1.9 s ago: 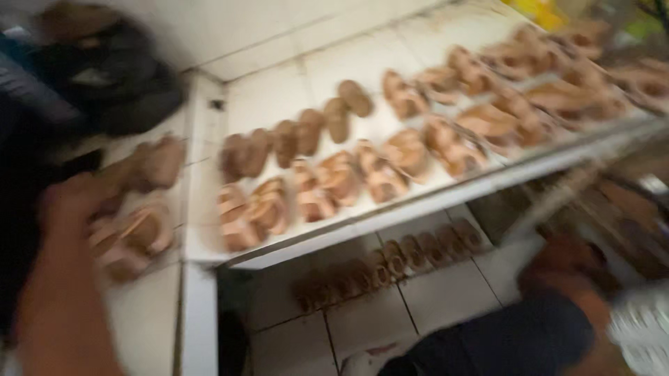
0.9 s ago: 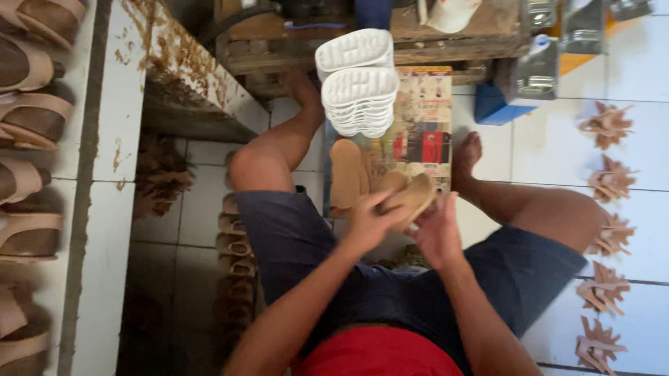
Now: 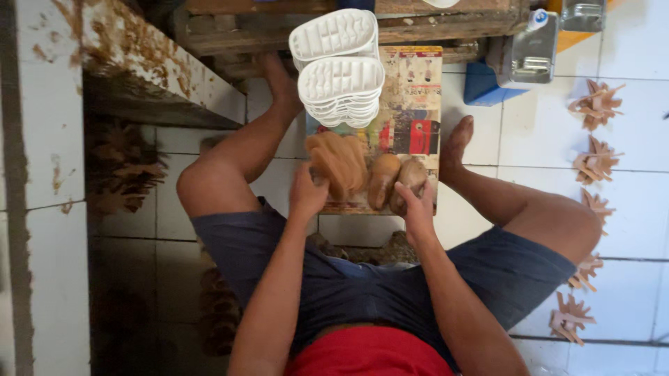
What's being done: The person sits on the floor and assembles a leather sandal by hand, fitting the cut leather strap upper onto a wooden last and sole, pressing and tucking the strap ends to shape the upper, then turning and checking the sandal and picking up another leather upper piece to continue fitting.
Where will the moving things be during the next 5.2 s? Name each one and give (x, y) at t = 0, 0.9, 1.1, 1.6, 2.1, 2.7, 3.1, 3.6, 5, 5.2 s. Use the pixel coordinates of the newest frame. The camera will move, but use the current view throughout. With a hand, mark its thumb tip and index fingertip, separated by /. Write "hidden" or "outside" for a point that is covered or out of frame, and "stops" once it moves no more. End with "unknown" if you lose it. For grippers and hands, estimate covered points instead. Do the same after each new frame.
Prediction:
wooden shoe last: (411, 181) (355, 149) (364, 157) (408, 200) (402, 176) (446, 196) (461, 296) (489, 239) (580, 302) (559, 303)
tan insole: (343, 162) (329, 146) (333, 155) (321, 176) (382, 135) (434, 148) (454, 238) hidden (543, 284) (515, 292)
left hand: (337, 161)/(320, 139) (340, 146)/(322, 113) (334, 146)/(322, 126) (313, 187)/(299, 159) (430, 230)/(368, 145) (461, 254)/(421, 153) (455, 355)/(448, 228) (508, 318)/(481, 193) (581, 323)/(586, 250) (612, 282)/(607, 246)
right hand: (386, 151)/(416, 132) (336, 125)/(345, 111) (351, 144)/(359, 126) (411, 204)/(405, 176) (408, 229)/(441, 184) (435, 236)/(483, 210) (512, 269)/(446, 229) (519, 253)/(505, 224) (614, 323)/(626, 324) (599, 322)/(623, 329)

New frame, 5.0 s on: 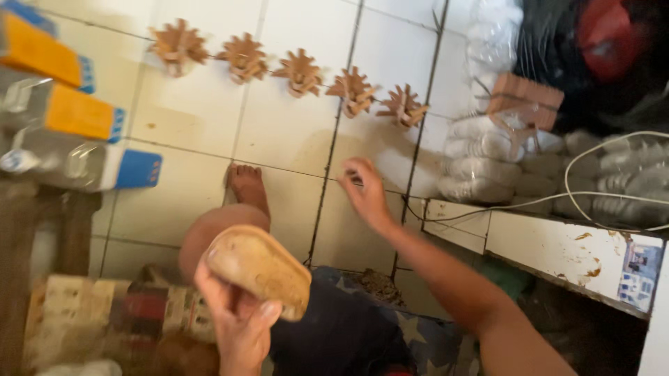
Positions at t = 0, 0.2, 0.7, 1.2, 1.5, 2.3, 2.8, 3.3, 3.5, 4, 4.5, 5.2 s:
wooden shoe last: (261, 273) (274, 272) (275, 290) (275, 305) outside outside outside outside outside outside outside outside
tan insole: (274, 251) (290, 256) (289, 275) (287, 290) outside outside outside outside outside hidden hidden hidden
tan leather strap upper: (402, 107) (402, 107) (403, 113) (356, 115) (117, 162) (102, 303) (33, 265) (209, 300) (191, 272) (185, 272) (182, 352) (163, 345)
tan leather strap upper: (402, 110) (402, 110) (402, 113) (352, 128) (142, 210) (76, 352) (58, 350) stops
left hand: (270, 295)/(214, 245) (268, 201)/(242, 180) (272, 96)/(265, 92) (267, 313)/(241, 278) outside outside outside outside outside outside outside outside
right hand: (333, 171)/(336, 159) (359, 141)/(370, 118) (378, 115)/(378, 92) (345, 129)/(338, 119) (92, 260)/(77, 251) outside outside outside outside outside outside outside

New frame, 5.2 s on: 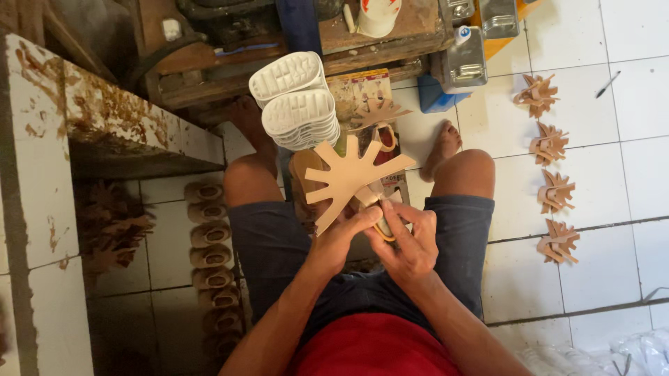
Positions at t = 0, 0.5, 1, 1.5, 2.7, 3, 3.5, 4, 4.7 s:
wooden shoe last: (361, 207) (359, 212) (368, 259) (366, 302) (367, 346) (369, 348) stops
tan leather strap upper: (351, 182) (352, 183) (366, 234) (365, 278) (362, 325) (364, 326) (366, 323) (363, 321) (365, 326)
left hand: (372, 211)/(369, 186) (371, 218)/(359, 184) (379, 280)/(364, 214) (375, 324)/(360, 254) (366, 375)/(356, 299) (355, 349)/(357, 303) (361, 337)/(359, 312) (361, 336)/(356, 311) (361, 343)/(359, 315)
right hand: (368, 225)/(386, 201) (358, 235)/(379, 210) (382, 241)/(383, 224) (380, 287)/(375, 275) (371, 342)/(364, 313) (372, 344)/(364, 311) (373, 341)/(361, 315) (373, 339)/(355, 302) (373, 343)/(353, 307)

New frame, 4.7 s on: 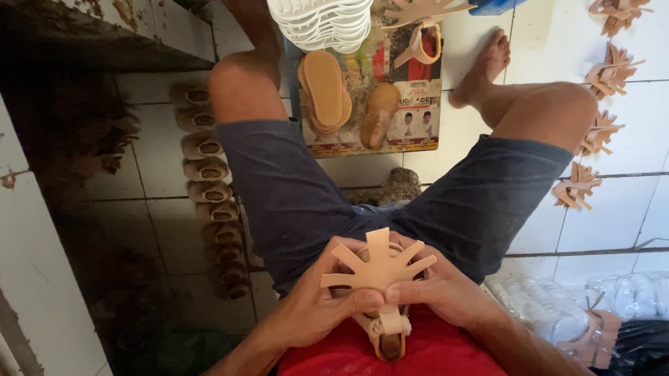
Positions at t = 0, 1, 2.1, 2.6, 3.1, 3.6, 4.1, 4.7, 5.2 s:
wooden shoe last: (385, 299) (371, 308) (345, 317) (347, 310) (388, 305) (405, 308) (380, 284) (400, 301) (432, 337)
tan leather strap upper: (379, 273) (361, 285) (332, 302) (344, 296) (387, 281) (420, 285) (384, 256) (407, 280) (429, 353)
left hand: (375, 294)/(373, 258) (358, 307)/(344, 264) (319, 316)/(313, 273) (344, 321)/(343, 275) (372, 303)/(378, 255) (380, 280)/(384, 279) (353, 252)/(365, 244) (368, 265)/(377, 265) (394, 314)/(420, 279)
right hand: (389, 294)/(366, 248) (391, 298)/(380, 266) (374, 291)/(365, 286) (385, 298)/(350, 213) (396, 295)/(379, 264) (445, 291)/(414, 257) (401, 262)/(383, 224) (434, 283)/(409, 254) (460, 355)/(432, 323)

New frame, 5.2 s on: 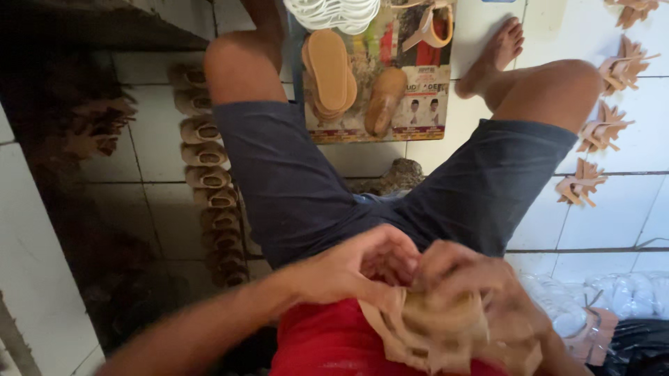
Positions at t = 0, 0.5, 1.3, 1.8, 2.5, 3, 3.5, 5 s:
wooden shoe last: (434, 324) (418, 310) (383, 301) (388, 306) (386, 308) (389, 308) (393, 332) (364, 310)
tan leather strap upper: (431, 339) (417, 329) (386, 286) (393, 290) (390, 297) (393, 297) (397, 339) (360, 299)
left hand: (396, 299)/(422, 265) (390, 312)/(405, 239) (379, 284)/(372, 252) (384, 295)/(378, 262) (382, 305)/(376, 262) (384, 306)/(379, 265) (385, 355)/(381, 313) (341, 299)/(343, 264)
right hand: (463, 342)/(434, 309) (416, 314)/(397, 237) (398, 286)/(377, 222) (379, 237)/(391, 247) (412, 250)/(407, 231) (409, 272)/(401, 249) (428, 335)/(408, 307) (384, 264)/(384, 271)

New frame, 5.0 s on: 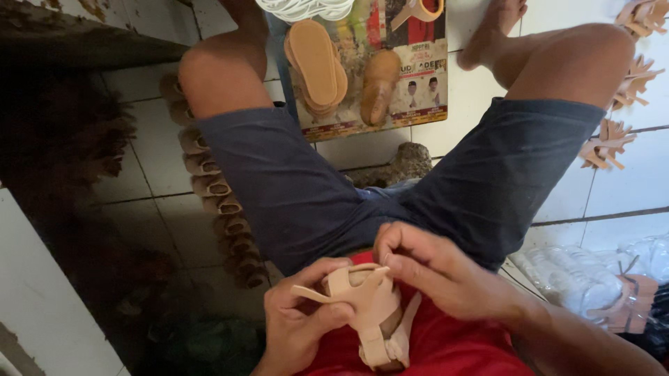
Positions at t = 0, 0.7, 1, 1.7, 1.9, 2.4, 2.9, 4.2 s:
wooden shoe last: (373, 313) (384, 332) (378, 309) (389, 318) (413, 341) (418, 305) (416, 325) (397, 292)
tan leather strap upper: (368, 302) (382, 327) (377, 300) (389, 311) (412, 348) (422, 287) (420, 331) (397, 278)
left hand: (348, 305)/(348, 266) (365, 331)/(360, 278) (366, 303)/(365, 262) (385, 321)/(385, 276) (401, 354)/(402, 300) (406, 293)/(393, 264) (397, 299)/(438, 219) (376, 267)/(390, 233)
right hand: (390, 263)/(391, 270) (402, 285)/(323, 242) (419, 286)/(405, 257) (400, 273)/(388, 267) (432, 317)/(352, 248) (441, 285)/(427, 237) (453, 331)/(420, 255) (408, 281)/(408, 176)

